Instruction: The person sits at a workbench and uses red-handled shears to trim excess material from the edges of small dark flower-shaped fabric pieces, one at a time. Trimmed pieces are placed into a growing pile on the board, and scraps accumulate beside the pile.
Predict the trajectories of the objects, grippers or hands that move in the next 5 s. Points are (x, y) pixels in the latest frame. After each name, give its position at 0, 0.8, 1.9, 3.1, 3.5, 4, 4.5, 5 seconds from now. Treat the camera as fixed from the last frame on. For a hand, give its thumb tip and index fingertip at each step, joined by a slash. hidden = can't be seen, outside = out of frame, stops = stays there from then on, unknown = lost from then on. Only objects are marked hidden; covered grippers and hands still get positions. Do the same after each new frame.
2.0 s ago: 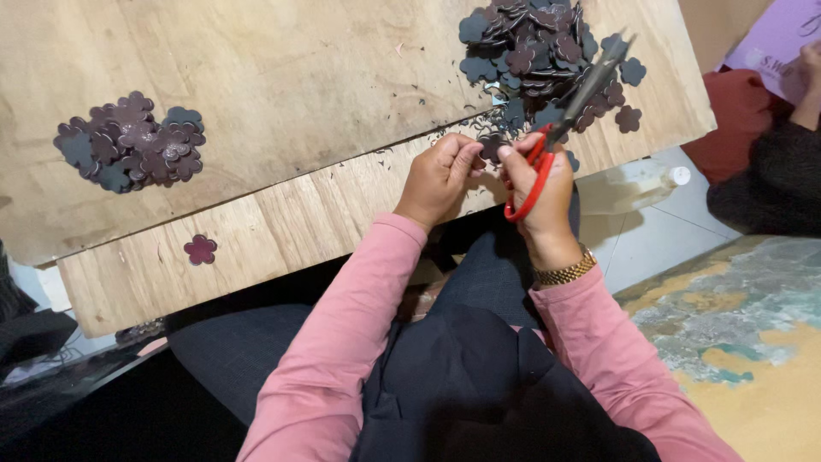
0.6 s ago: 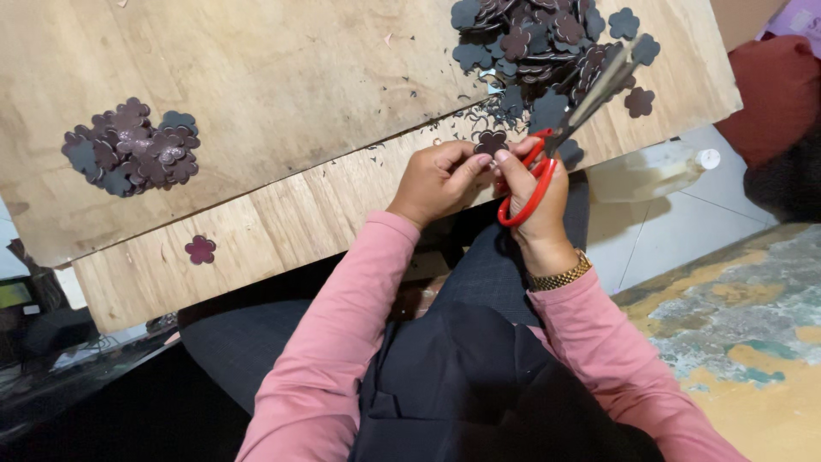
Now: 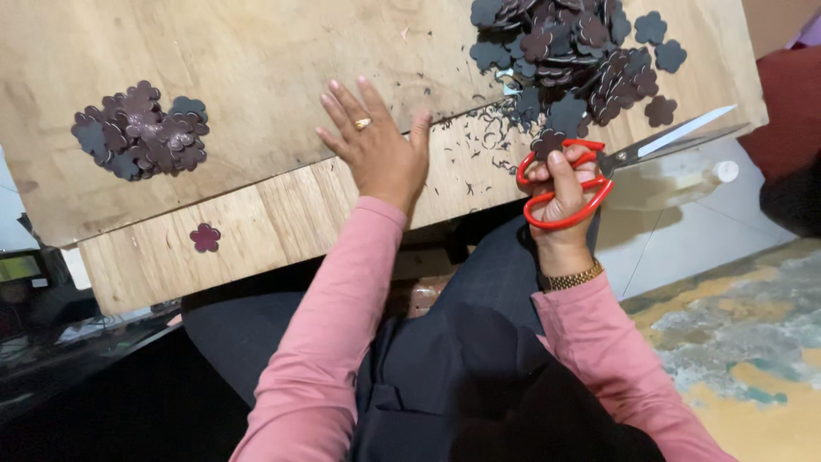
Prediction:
red-handled shears: (609, 162) (608, 167) (637, 174) (501, 96) (527, 108) (457, 163) (403, 224) (405, 227)
dark brown flower-shaped fabric piece: (548, 144) (551, 146) (572, 149) (393, 178) (391, 181) (364, 185) (362, 178) (368, 178)
left hand: (436, 93)/(352, 49) (457, 158)/(379, 119) (555, 182)/(526, 93) (367, 184)/(385, 176) (397, 195)/(386, 170) (359, 196)/(359, 169) (349, 194)/(342, 171) (360, 198)/(323, 168)
right hand: (556, 117)/(575, 115) (559, 119)/(576, 120) (581, 138)/(599, 139) (414, 162)/(442, 138) (450, 149)/(464, 138) (403, 211)/(416, 191) (385, 280)/(377, 227) (387, 283)/(383, 242)

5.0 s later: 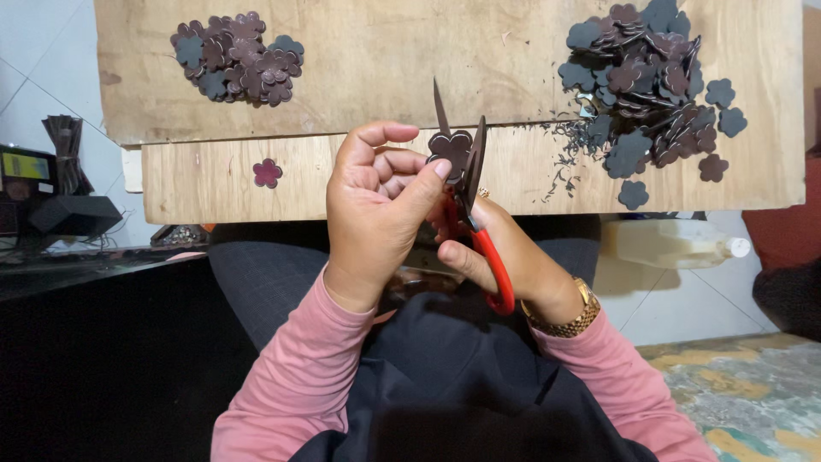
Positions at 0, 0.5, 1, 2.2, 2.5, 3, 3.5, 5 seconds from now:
red-handled shears: (466, 209) (463, 208) (461, 208) (450, 219) (448, 220) (449, 221) (449, 215) (547, 174)
dark brown flower-shaped fabric piece: (450, 153) (447, 153) (447, 157) (425, 147) (437, 161) (438, 166) (440, 160) (439, 167)
left hand: (438, 169)/(410, 133) (438, 171)/(408, 137) (433, 172)/(404, 138) (406, 162)/(412, 161) (416, 176)/(419, 175) (415, 179)/(418, 180) (421, 175)/(421, 177) (432, 178)/(429, 175)
right hand: (441, 254)/(436, 220) (447, 245)/(438, 226) (449, 237)/(440, 232) (448, 263)/(427, 249) (444, 264)/(427, 244) (448, 262)/(437, 253) (451, 254)/(430, 246) (467, 198)/(491, 191)

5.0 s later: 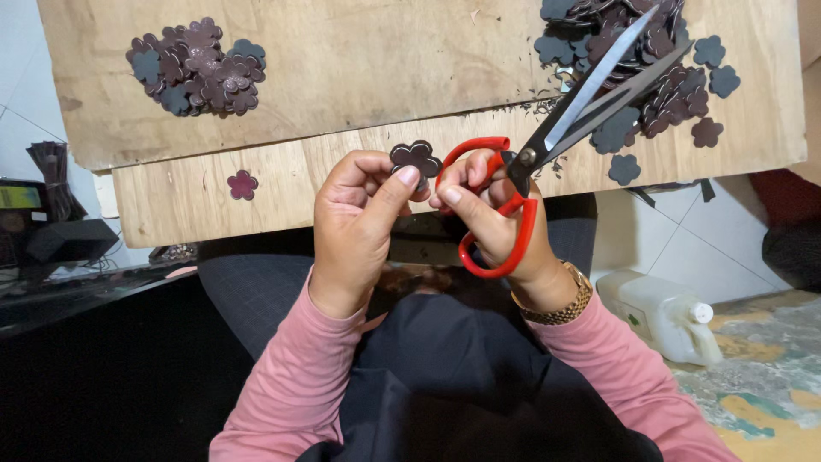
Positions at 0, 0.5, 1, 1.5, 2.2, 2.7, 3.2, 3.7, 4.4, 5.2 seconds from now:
red-handled shears: (529, 158) (532, 153) (438, 211) (442, 207) (440, 205) (518, 159) (530, 168) (565, 152) (516, 179) (470, 204)
dark brown flower-shaped fabric piece: (416, 162) (431, 166) (401, 147) (422, 157) (423, 159) (421, 164) (432, 183) (426, 180) (414, 174) (417, 151)
left hand: (410, 174)/(406, 172) (419, 178)/(420, 167) (396, 163)/(383, 143) (415, 176)/(400, 157) (417, 176)/(399, 172) (413, 181)/(396, 175) (429, 182)/(431, 176) (421, 178)/(427, 172) (416, 176)/(417, 159) (403, 170)/(388, 130)
right hand: (448, 191)/(473, 181) (458, 182)/(475, 168) (410, 261)/(411, 217) (411, 248)/(408, 203) (419, 232)/(420, 216) (449, 190)/(452, 173) (451, 191)/(475, 172) (492, 177)/(507, 167) outside/(637, 433) (436, 250)/(436, 210)

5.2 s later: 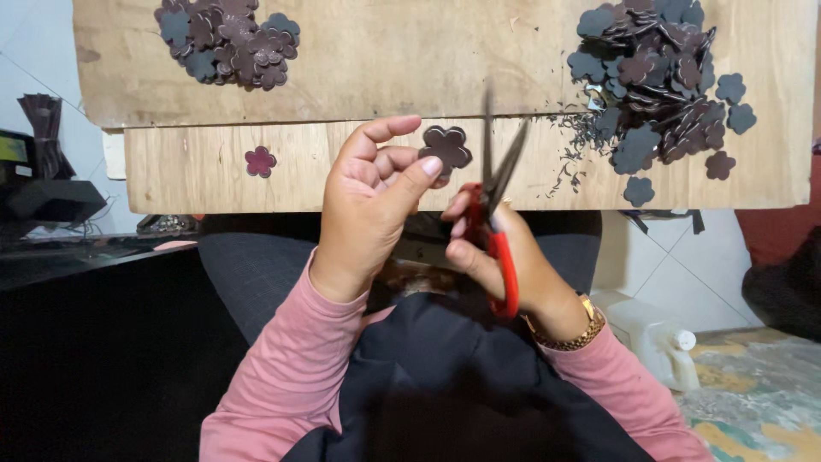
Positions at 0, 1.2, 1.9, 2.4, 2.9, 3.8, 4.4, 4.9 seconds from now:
red-handled shears: (488, 208) (465, 222) (458, 233) (458, 229) (458, 218) (559, 183) (489, 195) (462, 215)
dark brown flower-shaped fabric piece: (445, 148) (445, 158) (443, 183) (444, 180) (442, 169) (458, 182) (426, 169) (432, 172)
left hand: (430, 166)/(418, 123) (430, 176)/(400, 117) (424, 196)/(400, 140) (432, 190)/(405, 142) (430, 183)/(418, 140) (456, 186)/(459, 183) (426, 176)/(427, 166) (436, 178)/(428, 169)
right hand: (449, 250)/(451, 210) (457, 268)/(430, 241) (462, 280)/(429, 255) (463, 279)/(436, 256) (462, 268)/(434, 236) (478, 198)/(502, 184) (447, 233)/(455, 203) (431, 259)/(425, 224)

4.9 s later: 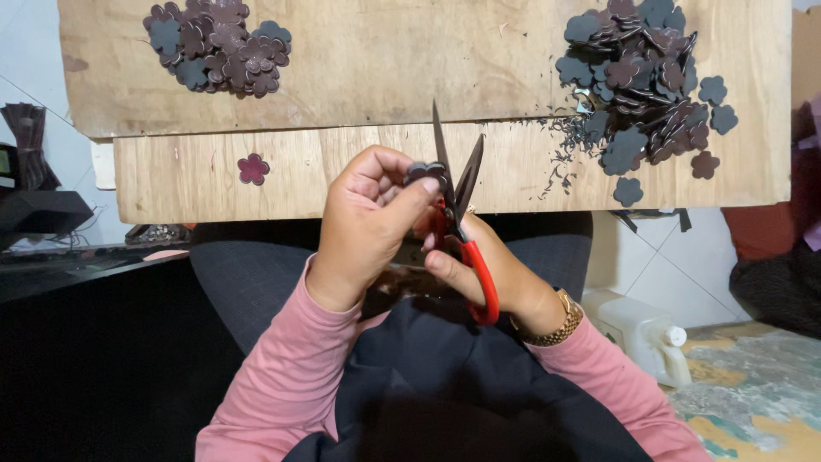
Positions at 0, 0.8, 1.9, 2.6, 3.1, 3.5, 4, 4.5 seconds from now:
dark brown flower-shaped fabric piece: (426, 177) (432, 178) (425, 178) (417, 177) (411, 170) stops
left hand: (430, 182)/(422, 174) (428, 178)/(418, 175) (418, 179)/(410, 174) (413, 175)/(406, 167) (410, 171)/(404, 158) (406, 167)/(402, 150) (409, 174)/(394, 142) (413, 179)/(393, 141)
right hand: (427, 263)/(420, 228) (428, 254)/(423, 220) (435, 235)/(424, 237) (434, 236)/(432, 247) (433, 238)/(431, 248) (429, 238)/(433, 247) (434, 246)/(431, 248) (434, 244)/(432, 248)

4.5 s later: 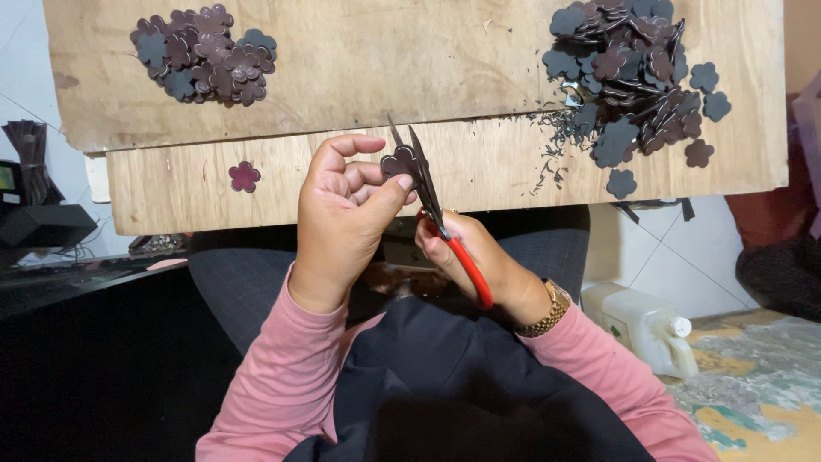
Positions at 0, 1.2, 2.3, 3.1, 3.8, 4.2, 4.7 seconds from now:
red-handled shears: (435, 217) (433, 215) (434, 218) (429, 229) stops
dark brown flower-shaped fabric piece: (404, 167) (408, 165) (415, 171) (400, 182) (409, 191) stops
left hand: (403, 180)/(381, 143) (384, 176)/(387, 165) (411, 188)/(409, 197) (390, 196)/(391, 201) (398, 205)/(396, 210) (398, 202)/(401, 199) (406, 202)/(405, 205)
right hand: (427, 244)/(427, 249) (428, 243)/(426, 253) (434, 245)/(422, 253) (436, 274)/(415, 260) (442, 270)/(425, 267) (438, 269)/(418, 262) (432, 276)/(419, 255)

